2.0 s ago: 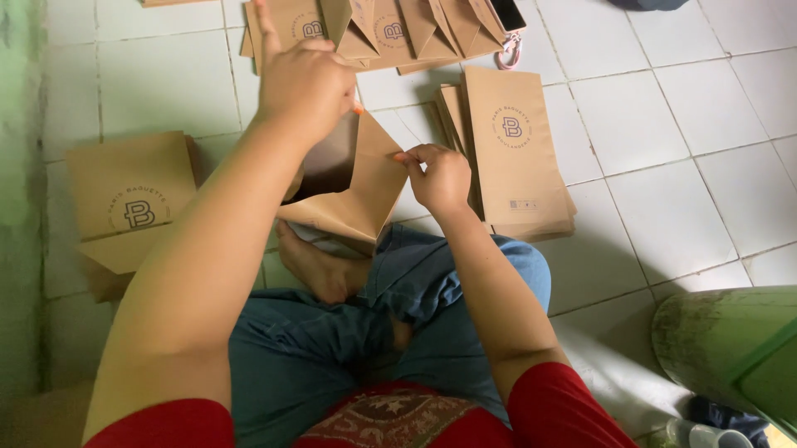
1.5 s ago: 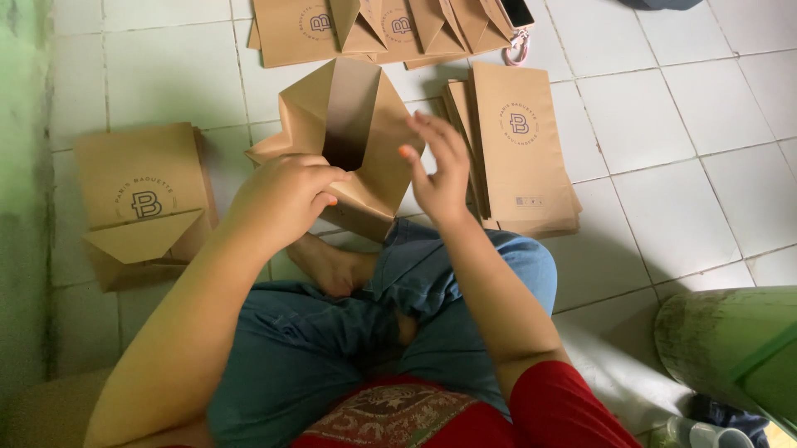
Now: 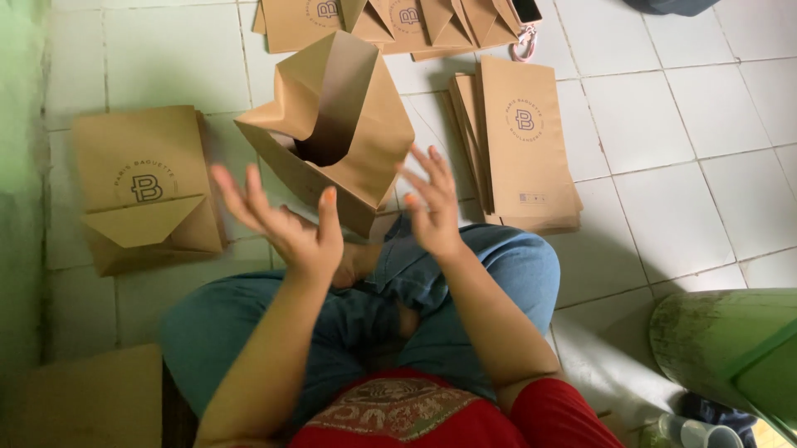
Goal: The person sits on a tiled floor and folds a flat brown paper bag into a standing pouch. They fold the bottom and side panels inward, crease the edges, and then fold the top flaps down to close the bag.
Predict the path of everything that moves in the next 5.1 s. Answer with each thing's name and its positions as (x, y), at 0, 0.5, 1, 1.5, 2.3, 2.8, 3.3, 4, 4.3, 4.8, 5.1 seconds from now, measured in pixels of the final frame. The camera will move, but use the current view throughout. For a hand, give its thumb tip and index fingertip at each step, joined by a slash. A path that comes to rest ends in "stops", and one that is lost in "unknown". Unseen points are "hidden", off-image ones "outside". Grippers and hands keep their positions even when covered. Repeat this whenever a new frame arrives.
brown paper bag with blue logo: (329, 134) (341, 136) (352, 139) (342, 138) stops
left hand: (329, 185)/(246, 165) (378, 206)/(325, 173) (364, 215)/(325, 182) (366, 203)/(344, 179) (394, 208)/(396, 187) (393, 191)/(393, 196) (400, 190)/(404, 189) (394, 191)/(394, 189) (395, 190)/(396, 192) (398, 195)/(398, 192) (348, 207)/(330, 192)
right hand: (406, 197)/(397, 168) (406, 171)/(408, 163) (420, 179)/(417, 179) (404, 189)/(415, 166) (400, 196)/(408, 185) (411, 200)/(415, 181) (415, 204)/(422, 173) (412, 198)/(424, 167) (402, 202)/(407, 176) (408, 199)/(413, 172) (393, 197)/(395, 185)

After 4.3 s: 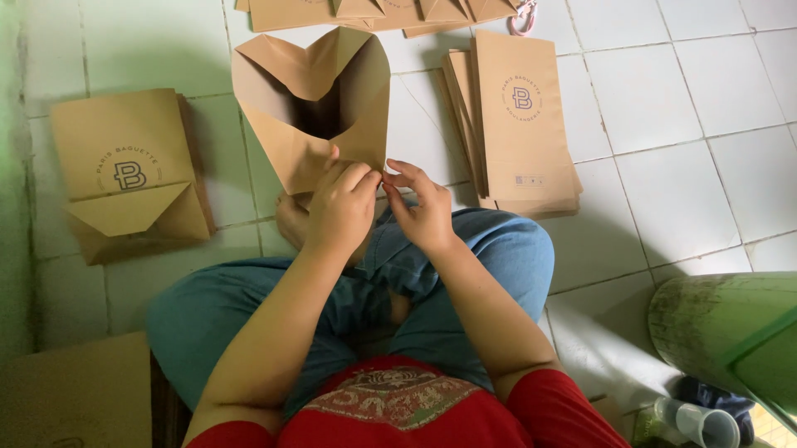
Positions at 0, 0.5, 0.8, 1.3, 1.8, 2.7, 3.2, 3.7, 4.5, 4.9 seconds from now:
brown paper bag with blue logo: (313, 115) (318, 115) (319, 116) (337, 121) (336, 119) (335, 171) (343, 188) (351, 139) (351, 114) (347, 107)
left hand: (377, 174)/(378, 176) (380, 178)/(380, 176) (325, 191)/(306, 176) (309, 192)/(301, 181) (321, 194)/(304, 184) (274, 167)/(260, 149) (270, 201)/(235, 138) (286, 180)/(264, 135) (318, 197)/(308, 194) (402, 183)/(393, 162)
right hand: (387, 186)/(389, 159) (392, 182)/(395, 154) (377, 181)/(378, 168) (385, 178)/(380, 176) (387, 175)/(411, 147) (389, 168)/(421, 130) (407, 205)/(417, 160) (415, 164)/(417, 156) (408, 163)/(402, 159) (395, 169)/(399, 160)

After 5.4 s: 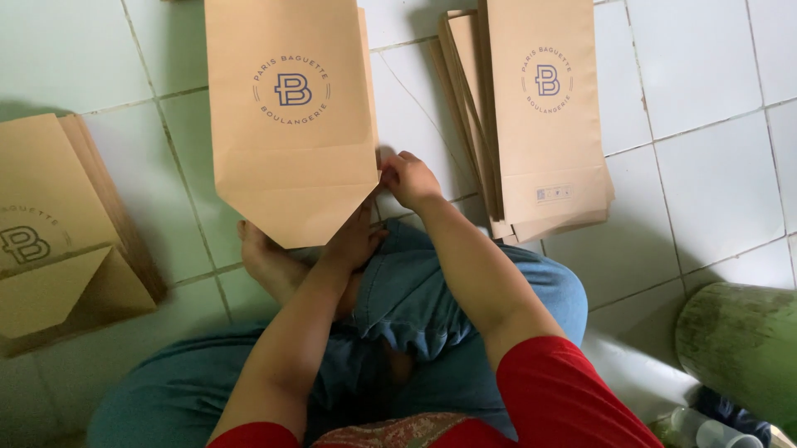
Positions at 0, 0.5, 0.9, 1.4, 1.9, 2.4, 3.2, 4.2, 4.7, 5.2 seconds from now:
brown paper bag with blue logo: (294, 115) (294, 115) (291, 113) (302, 108) (299, 109) (295, 106) (300, 106) (310, 115) (296, 126) (290, 125)
left hand: (393, 219)/(373, 175) (396, 225)/(373, 176) (393, 225)/(376, 181) (393, 222)/(374, 186) (394, 222)/(375, 184) (393, 224)/(375, 184) (391, 217)/(375, 188) (389, 235)/(379, 199) (376, 161)/(356, 126) (373, 163)/(352, 127)
right hand: (384, 181)/(385, 174) (389, 182)/(386, 170) (382, 174)/(381, 169) (385, 165)/(384, 160) (384, 175)/(379, 159) (370, 173)/(374, 154) (367, 165)/(369, 161) (380, 156)/(386, 137) (375, 159)/(371, 135) (373, 163)/(366, 132)

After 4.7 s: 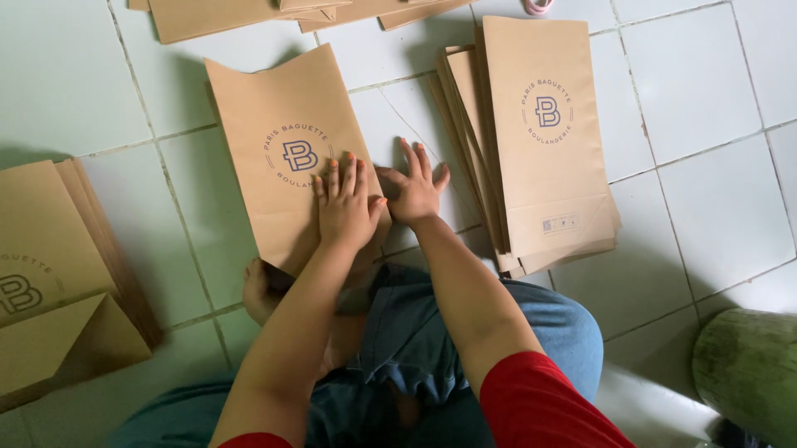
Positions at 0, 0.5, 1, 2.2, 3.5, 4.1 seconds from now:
brown paper bag with blue logo: (301, 167) (295, 166) (293, 162) (291, 153) stops
left hand: (383, 199)/(361, 165) (379, 201)/(357, 164) (376, 200)/(356, 164) (371, 197)/(352, 160) (364, 213)/(356, 182) (366, 286)/(360, 247)
right hand: (381, 196)/(376, 172) (380, 200)/(371, 170) (379, 193)/(373, 166) (379, 191)/(376, 182) (347, 202)/(354, 168) (341, 205)/(342, 171)

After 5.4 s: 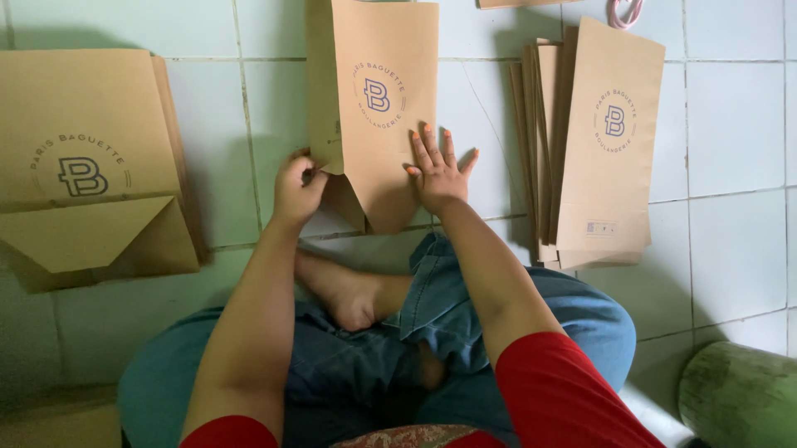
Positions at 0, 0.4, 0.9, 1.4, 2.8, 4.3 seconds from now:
left hand: (322, 170)/(318, 170) (320, 163)/(320, 160) (318, 173)/(312, 145) (314, 195)/(322, 168) (329, 185)/(315, 160) (321, 169)/(323, 163)
right hand: (407, 166)/(415, 136) (407, 164)/(415, 135) (408, 165)/(414, 138) (408, 166)/(412, 138) (325, 235)/(335, 196) (371, 259)/(380, 245)

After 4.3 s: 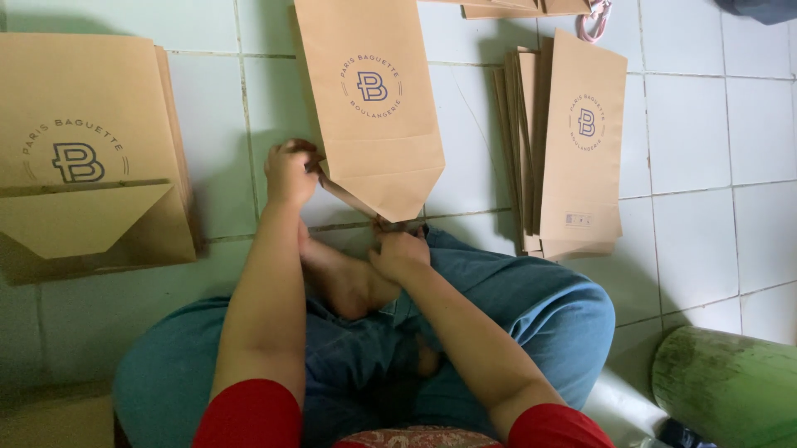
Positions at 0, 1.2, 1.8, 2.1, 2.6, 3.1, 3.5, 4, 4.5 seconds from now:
left hand: (316, 166)/(319, 160) (324, 156)/(314, 139) (316, 163)/(319, 145) (326, 159)/(321, 153) (321, 164)/(325, 160) (328, 164)/(312, 157) (323, 165)/(310, 154) (318, 166)/(306, 141) (319, 165)/(272, 129)
right hand: (368, 250)/(376, 239) (330, 194)/(336, 152) (345, 197)/(341, 165) (345, 195)/(339, 163) (353, 199)/(334, 163) (344, 199)/(331, 169) (340, 196)/(323, 179) (338, 206)/(333, 182) (338, 219)/(336, 189)

